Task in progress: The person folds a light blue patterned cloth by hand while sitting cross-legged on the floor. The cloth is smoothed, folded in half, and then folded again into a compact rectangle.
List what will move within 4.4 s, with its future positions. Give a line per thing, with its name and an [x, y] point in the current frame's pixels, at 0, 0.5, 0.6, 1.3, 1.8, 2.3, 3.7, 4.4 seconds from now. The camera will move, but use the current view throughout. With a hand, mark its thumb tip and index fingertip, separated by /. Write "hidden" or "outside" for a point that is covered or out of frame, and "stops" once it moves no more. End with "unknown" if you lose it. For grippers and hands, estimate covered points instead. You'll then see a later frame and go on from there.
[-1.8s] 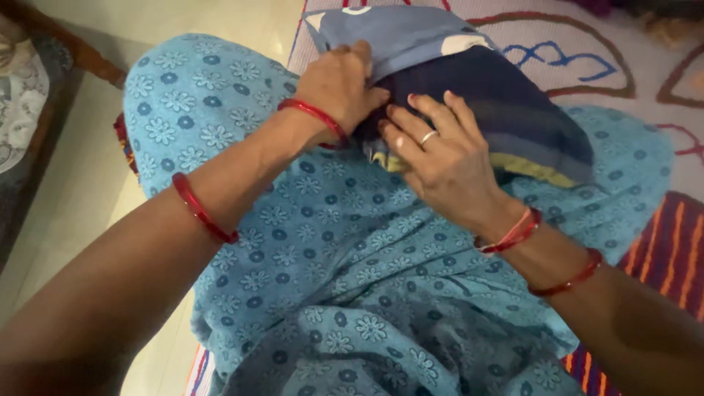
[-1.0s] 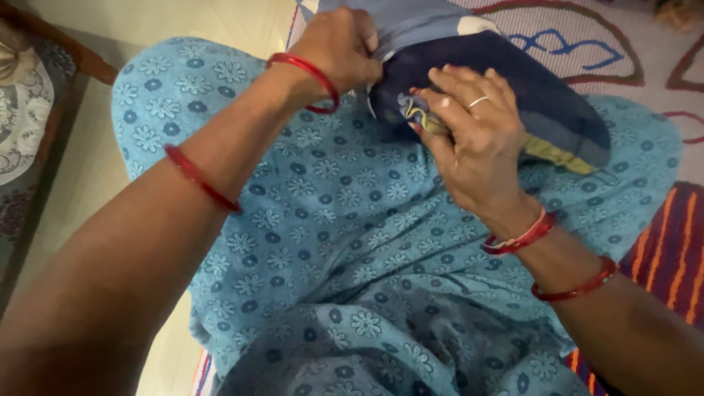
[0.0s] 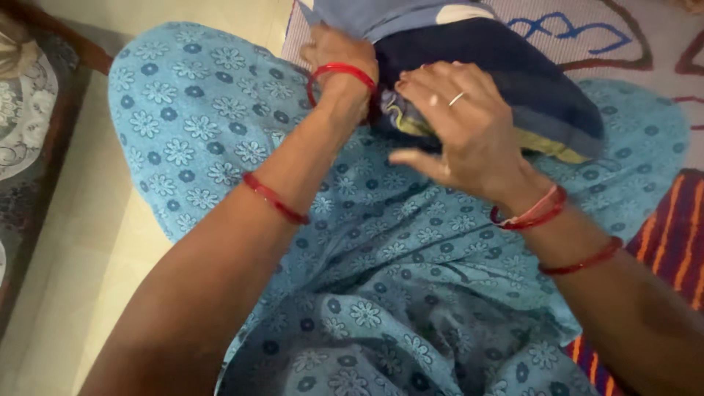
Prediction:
navy cushion with yellow edge: [500, 79] [475, 55] [467, 47] [489, 107] [409, 93] [414, 104] [486, 107] [467, 77]
light blue patterned cushion cover: [391, 15] [369, 21] [373, 18] [378, 47] [324, 95] hidden [378, 40] [352, 7]
left hand: [353, 64]/[344, 61] [399, 82]/[391, 66] [411, 86]/[389, 65] [464, 23]/outside outside unknown
right hand: [395, 145]/[412, 89] outside/[511, 5] outside [595, 29]/[556, 38] outside [509, 16]/[539, 18] [451, 195]/[411, 143] [408, 115]/[403, 78]

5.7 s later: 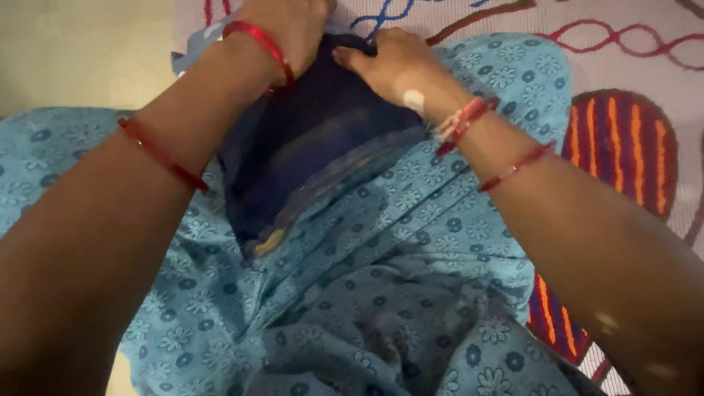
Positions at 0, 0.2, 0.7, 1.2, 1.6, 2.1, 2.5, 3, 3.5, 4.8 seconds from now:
navy cushion with yellow edge: [313, 137] [309, 136] [287, 139] [291, 145] [290, 146] [274, 143] [306, 125] [299, 113] [298, 147] [296, 139]
light blue patterned cushion cover: [198, 40] [195, 41] [243, 65] [265, 50] [282, 38] [303, 22] [260, 39] [230, 56] [261, 57] [322, 12]
right hand: [338, 59]/[375, 49] [324, 76]/[358, 43] [311, 79]/[371, 49] [325, 69]/[365, 66] [342, 71]/[366, 75] [304, 128]/[308, 78] [272, 253]/[212, 203] [271, 186]/[222, 168] [260, 188]/[256, 132] [322, 67]/[336, 38]

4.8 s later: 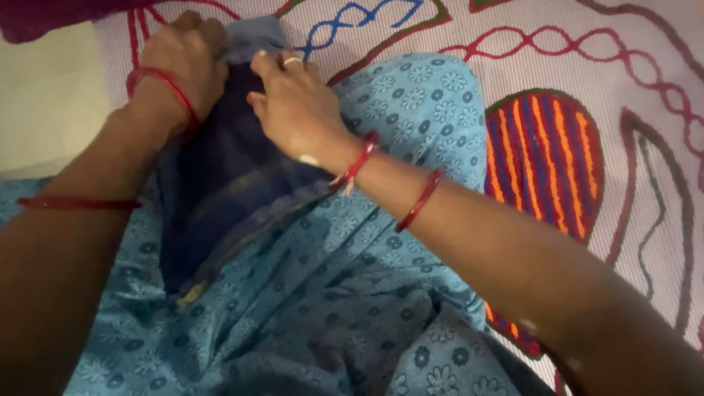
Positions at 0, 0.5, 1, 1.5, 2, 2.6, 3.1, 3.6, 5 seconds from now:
navy cushion with yellow edge: [236, 171] [237, 166] [248, 176] [253, 177] [253, 178] [245, 167] [264, 140] [279, 107] [289, 144]
light blue patterned cushion cover: [248, 38] [268, 34] [223, 53] [178, 72] [250, 35] [220, 50] [205, 49] [210, 52] [224, 38]
left hand: [223, 61]/[217, 41] [240, 60]/[254, 40] [271, 61]/[273, 60] [276, 56]/[275, 46] [218, 66]/[217, 53] [175, 107]/[172, 90] [182, 135]/[167, 113] [187, 93]/[167, 75] [213, 61]/[215, 64]
right hand: [253, 96]/[264, 65] [244, 87]/[306, 49] [252, 121]/[304, 69] [258, 115]/[296, 69] [249, 85]/[260, 61] [234, 128]/[222, 109] [248, 233]/[188, 216] [233, 195]/[211, 162] [247, 30]/[249, 18]

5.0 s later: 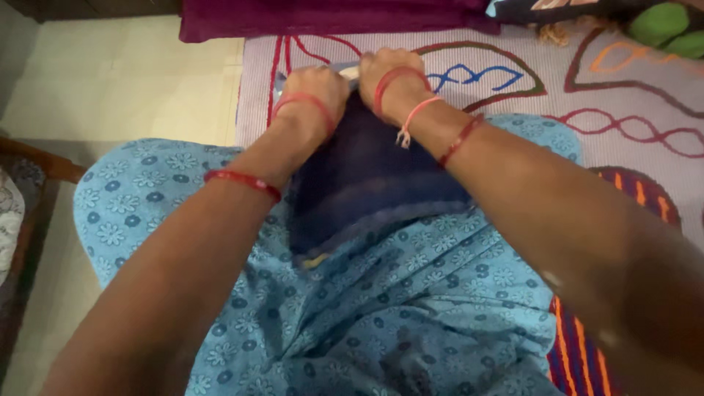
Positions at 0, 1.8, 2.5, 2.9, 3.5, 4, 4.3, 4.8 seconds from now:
navy cushion with yellow edge: [368, 171] [356, 123] [378, 137] [358, 159] [370, 176] [384, 174] [392, 172] [397, 174]
light blue patterned cushion cover: [343, 75] hidden [297, 100] [291, 96] [308, 85] [314, 91] [331, 84] [355, 89]
right hand: [364, 72]/[366, 64] [303, 159]/[282, 130] [343, 184]/[329, 166] [321, 112]/[320, 93] [329, 107]/[334, 102] [356, 83]/[350, 68] [391, 83]/[381, 70] [407, 103]/[413, 74]

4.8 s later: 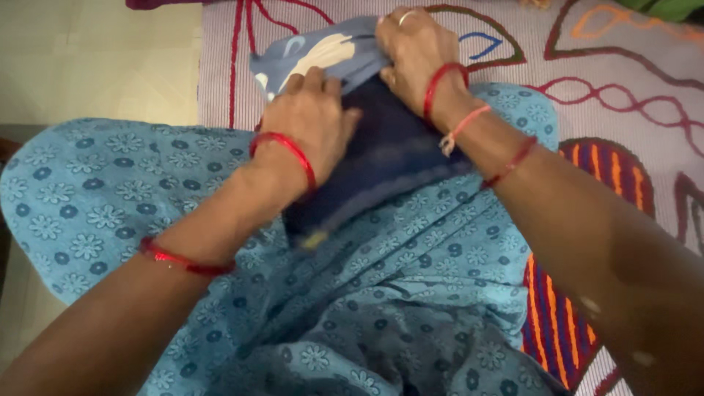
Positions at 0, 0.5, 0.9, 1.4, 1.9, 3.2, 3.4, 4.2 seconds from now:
navy cushion with yellow edge: [374, 148] [384, 121] [366, 130] [367, 132] [343, 152] [332, 154] [345, 157] [356, 145]
light blue patterned cushion cover: [324, 55] [323, 49] [334, 53] [337, 54] [345, 58] [324, 62] [319, 65] [334, 63]
left hand: [356, 122]/[337, 95] [398, 169]/[397, 82] [369, 176]/[359, 106] [363, 167]/[352, 97] [365, 119]/[339, 100] [287, 103]/[286, 102] [298, 116]/[295, 118] [273, 93]/[265, 89]
right hand: [384, 71]/[387, 38] [375, 54]/[400, 42] [393, 93]/[396, 70] [423, 69]/[423, 62] [420, 99]/[416, 89] [371, 102]/[364, 88] [367, 97]/[356, 84] [327, 210]/[282, 172]

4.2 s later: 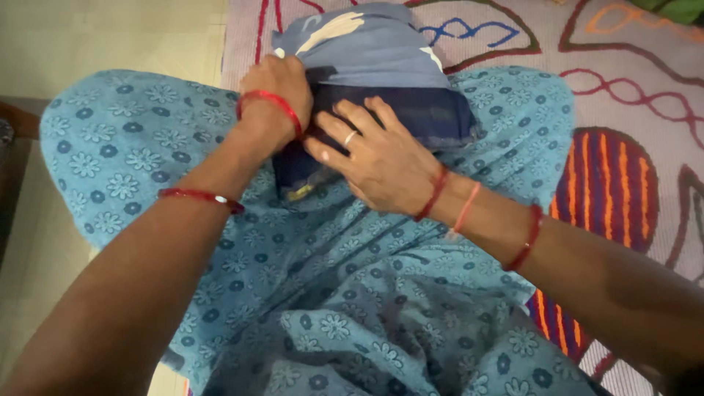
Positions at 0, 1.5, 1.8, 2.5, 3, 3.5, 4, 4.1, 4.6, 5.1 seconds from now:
navy cushion with yellow edge: [380, 121] [315, 38] [351, 46] [380, 115] [383, 109] [360, 131] [380, 120] [390, 117] [396, 118] [414, 122]
light blue patterned cushion cover: [357, 49] [313, 67] [309, 89] [367, 45] [363, 48] [358, 45] [356, 52] [360, 47] [374, 50] [359, 53]
left hand: [297, 74]/[289, 70] [254, 70]/[247, 56] [259, 58]/[243, 70] [321, 94]/[312, 79] [333, 89]/[322, 88] [337, 104]/[333, 94] [340, 116]/[337, 100] [369, 137]/[359, 91] [393, 145]/[398, 55] [398, 132]/[421, 91]

